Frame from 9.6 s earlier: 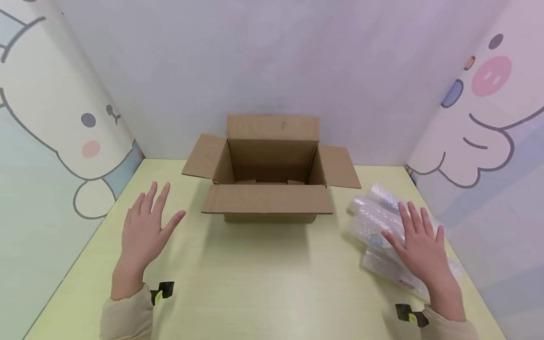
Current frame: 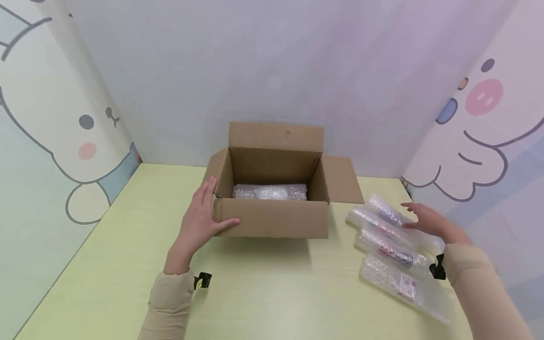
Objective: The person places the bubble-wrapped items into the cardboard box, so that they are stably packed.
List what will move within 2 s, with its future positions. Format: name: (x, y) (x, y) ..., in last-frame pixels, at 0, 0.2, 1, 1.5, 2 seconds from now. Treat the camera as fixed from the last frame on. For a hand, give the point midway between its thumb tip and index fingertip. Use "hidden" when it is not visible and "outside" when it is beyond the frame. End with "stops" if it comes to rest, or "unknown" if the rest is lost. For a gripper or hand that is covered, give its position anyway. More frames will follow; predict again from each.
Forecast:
bubble-wrapped white and blue tube: (394, 215) (395, 215) (399, 208) (400, 168) (350, 148)
right hand: (405, 218) (404, 221) (408, 214) (410, 173) (369, 152)

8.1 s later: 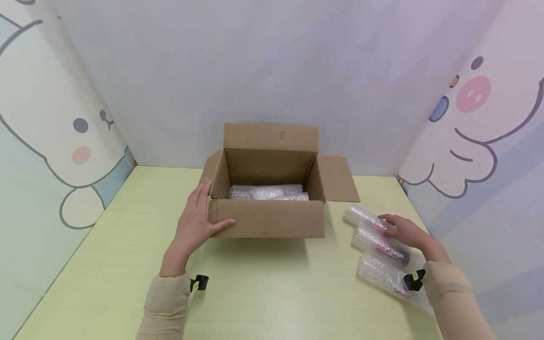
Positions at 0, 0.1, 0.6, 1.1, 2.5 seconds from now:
bubble-wrapped pink and green tube: (377, 224) (376, 223) (379, 218) (386, 205) (350, 151)
right hand: (382, 228) (382, 228) (384, 222) (393, 209) (369, 157)

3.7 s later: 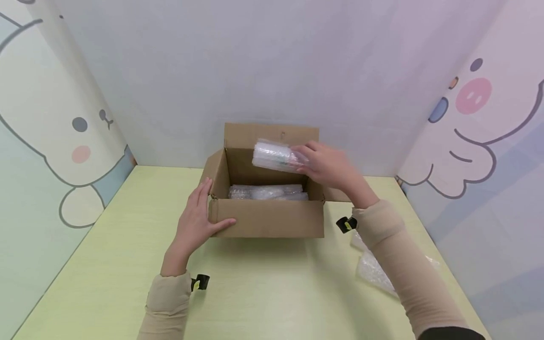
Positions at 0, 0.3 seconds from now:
bubble-wrapped pink and green tube: (286, 159) (277, 164)
right hand: (295, 162) (284, 165)

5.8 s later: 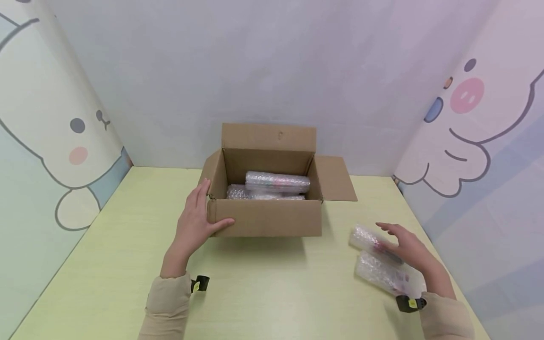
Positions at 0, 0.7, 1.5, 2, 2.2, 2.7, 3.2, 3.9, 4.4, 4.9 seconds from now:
bubble-wrapped red and dark tube: (381, 246) (383, 245) (397, 216) (398, 185) (384, 175) (328, 168) (291, 177) (277, 183) stops
right hand: (381, 237) (384, 250) (396, 219) (399, 188) (388, 179) (326, 169) (286, 175) (269, 182) (269, 187) (269, 189)

